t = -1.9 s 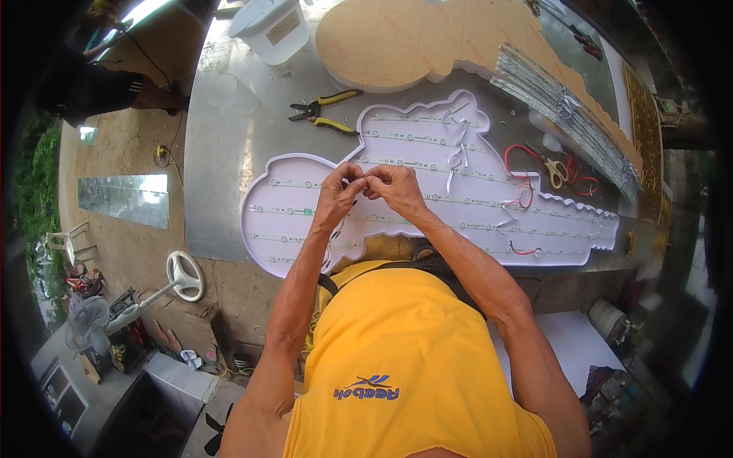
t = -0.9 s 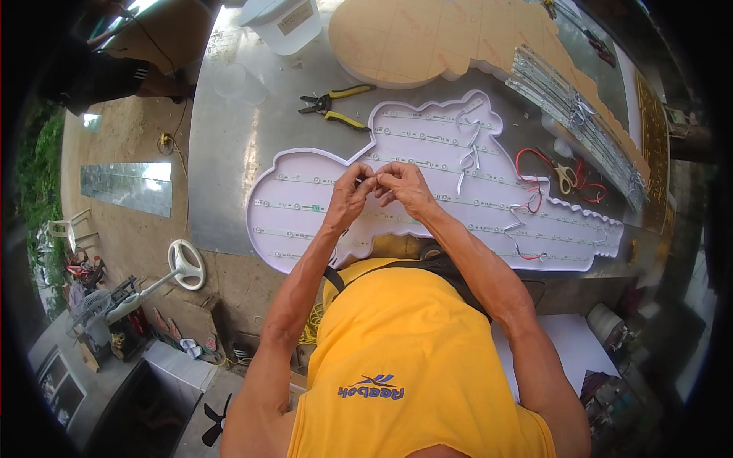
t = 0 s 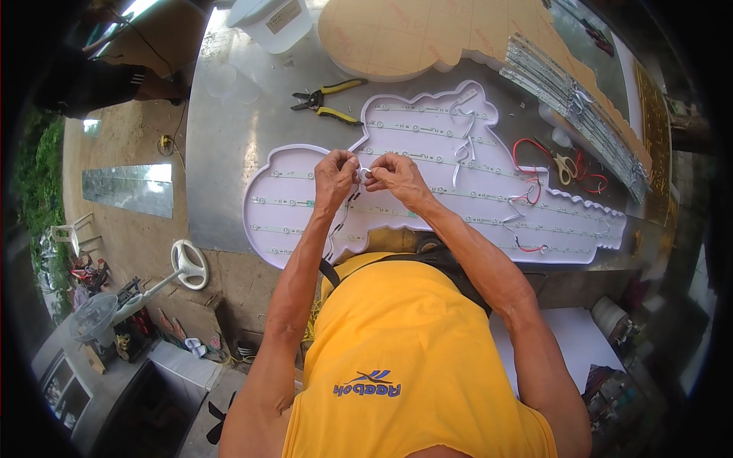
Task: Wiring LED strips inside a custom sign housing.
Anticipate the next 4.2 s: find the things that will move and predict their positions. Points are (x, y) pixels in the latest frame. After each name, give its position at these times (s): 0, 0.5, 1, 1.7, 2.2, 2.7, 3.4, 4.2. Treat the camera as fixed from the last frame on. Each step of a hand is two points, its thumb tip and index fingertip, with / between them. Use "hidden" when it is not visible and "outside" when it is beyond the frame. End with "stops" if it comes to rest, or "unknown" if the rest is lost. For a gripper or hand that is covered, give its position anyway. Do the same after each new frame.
left hand: (355, 158)/(356, 159) (346, 156)/(345, 156) (407, 180)/(415, 169) (457, 164)/(456, 158) (458, 163)/(454, 161) (456, 162)/(454, 161) (456, 166)/(453, 163) (447, 171)/(448, 168)
right hand: (374, 168)/(371, 170) (382, 183)/(378, 186) (466, 183)/(462, 172) (460, 166)/(459, 164) (461, 166)/(460, 163) (463, 165)/(460, 163) (461, 166)/(461, 162) (453, 172)/(451, 172)

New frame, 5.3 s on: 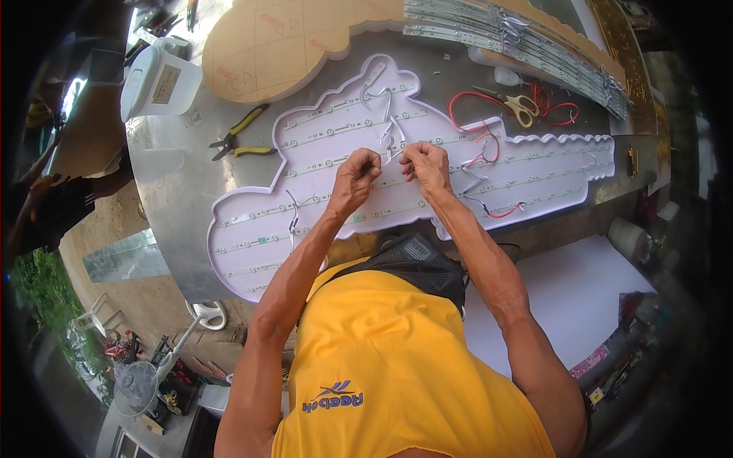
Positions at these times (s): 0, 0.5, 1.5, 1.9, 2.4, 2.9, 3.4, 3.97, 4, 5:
yellow-handled wire stripper: (235, 141) (235, 141) (235, 141) (241, 140) (290, 166) (320, 181) (320, 188) (321, 188) (320, 188) (329, 185)
white wire lead with black marks: (295, 207) (295, 207) (293, 212) (297, 214) (303, 186) (300, 173) (305, 176) stops
left hand: (378, 171)/(375, 169) (377, 169)/(374, 168) (288, 238)/(286, 233) (290, 247)/(285, 237) (301, 190)/(293, 186) (294, 182)/(294, 181) (299, 186)/(302, 181) stops
right hand: (405, 148)/(404, 154) (409, 145)/(407, 150) (292, 160)/(285, 144) (258, 148)/(255, 130) (314, 163)/(316, 173) (338, 177)/(347, 188) (336, 185)/(350, 193) (337, 185)/(350, 192) (337, 185)/(351, 192) (347, 188)/(359, 185)

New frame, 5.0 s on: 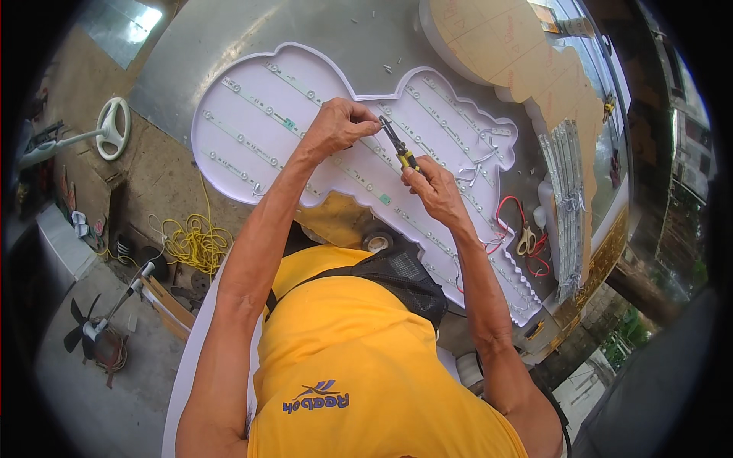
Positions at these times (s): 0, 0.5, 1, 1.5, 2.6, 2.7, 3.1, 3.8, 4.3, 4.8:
yellow-handled wire stripper: (403, 153) (402, 154) (401, 153) (399, 153) (399, 113) (400, 110) (399, 91) (417, 112) (401, 150) (400, 149)
left hand: (378, 125)/(376, 127) (378, 126)/(375, 127) (379, 127)/(375, 126) (378, 126)/(376, 128) (368, 114)/(368, 114) (369, 114)/(371, 108) (376, 120)/(378, 120) (374, 117)/(374, 119) (378, 123)/(379, 121) (381, 124)/(379, 122)
right hand: (407, 170)/(408, 176) (406, 171)/(407, 177) (403, 171)/(409, 179) (401, 170)/(406, 177) (391, 134)/(397, 126) (390, 133)/(396, 127) (393, 115)/(397, 114) (424, 127)/(410, 135) (403, 166)/(395, 174) (400, 165)/(394, 173)

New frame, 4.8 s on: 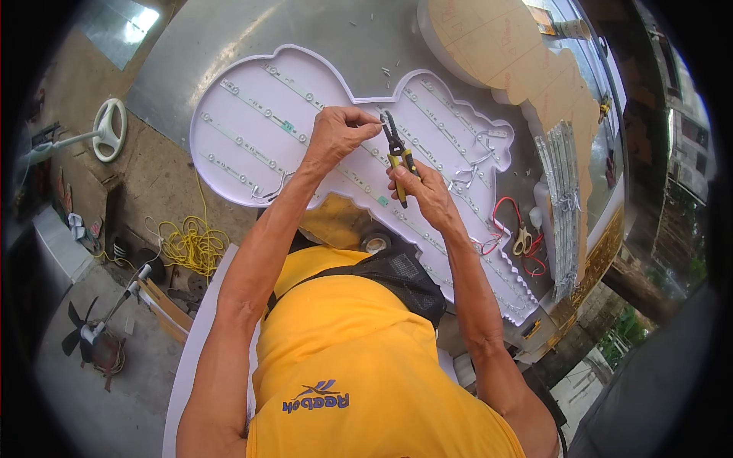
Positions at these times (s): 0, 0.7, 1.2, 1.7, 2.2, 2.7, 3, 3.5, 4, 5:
yellow-handled wire stripper: (399, 152) (398, 153) (399, 155) (398, 149) (385, 83) (465, 136) (489, 254) (488, 233) (467, 224) (457, 215)
white wire lead with black marks: (380, 124) (380, 124) (379, 124) (376, 122) (373, 129) (362, 132) (351, 146) stops
left hand: (379, 127)/(377, 125) (379, 126)/(376, 124) (378, 125)/(377, 125) (372, 126)/(374, 125) (366, 138)/(371, 133) (356, 137)/(362, 128) (405, 187)/(417, 178) (432, 188)/(442, 181) (451, 178)/(450, 173) (452, 185)/(447, 178)
right hand: (398, 168)/(392, 175) (394, 171)/(403, 177) (394, 172)/(404, 172) (403, 161)/(395, 176) (402, 83)/(390, 101) (473, 167)/(451, 164) (480, 277)/(469, 262) (476, 252)/(469, 239) (464, 239)/(451, 235) (455, 228)/(445, 228)

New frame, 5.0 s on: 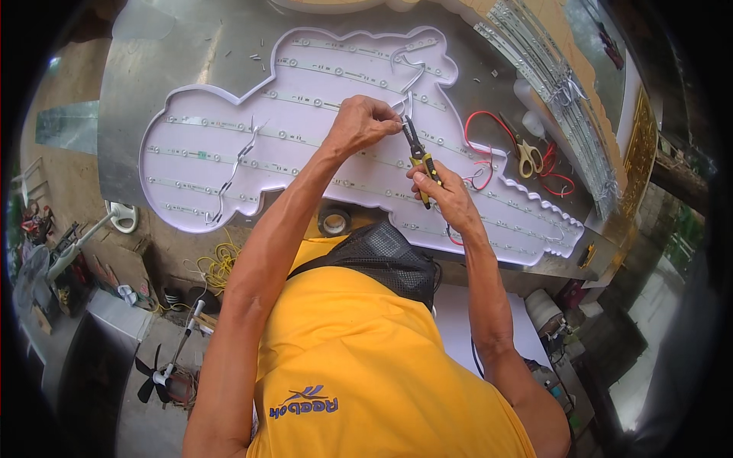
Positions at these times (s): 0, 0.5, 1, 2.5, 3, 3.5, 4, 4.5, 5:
yellow-handled wire stripper: (419, 157) (419, 159) (418, 157) (434, 146) (453, 147) (418, 169) (409, 164) stops
right hand: (418, 174)/(414, 176) (416, 172)/(416, 179) (413, 175)/(425, 181) (442, 159)/(431, 170) (453, 163)/(437, 168) (415, 184)/(410, 191) (406, 181)/(404, 187) stops

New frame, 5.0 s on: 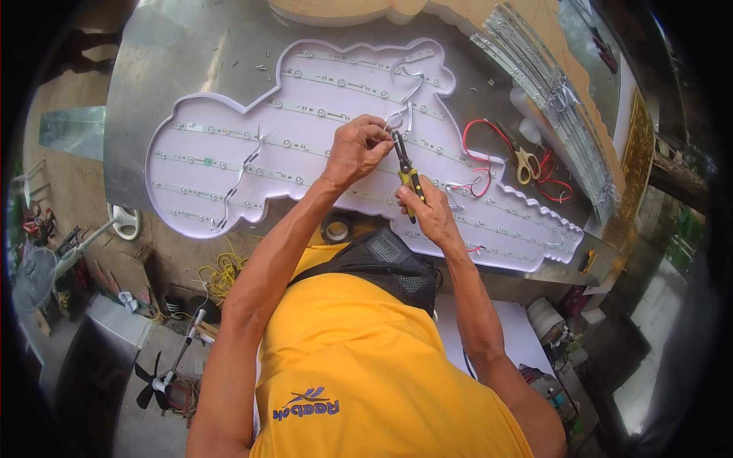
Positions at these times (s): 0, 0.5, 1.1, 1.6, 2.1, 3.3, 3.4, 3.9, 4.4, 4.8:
yellow-handled wire stripper: (408, 172) (409, 170) (412, 172) (407, 171) (490, 117) (473, 83) stops
white wire lead: (393, 134) (392, 134) (398, 135) (398, 133) (398, 132) (407, 156) stops
short red and black wire: (482, 183) (482, 183) (482, 183) (482, 183) (482, 183) (480, 182) (477, 182) (537, 181) (413, 236) (348, 217)
right hand: (403, 187)/(406, 193) (403, 188)/(413, 192) (406, 189)/(417, 189) (406, 184)/(403, 201) (477, 121)/(483, 126) (489, 167)/(494, 161) (485, 164)/(491, 159) (543, 167)/(544, 159) (405, 221)/(410, 217) (473, 109)/(489, 96)

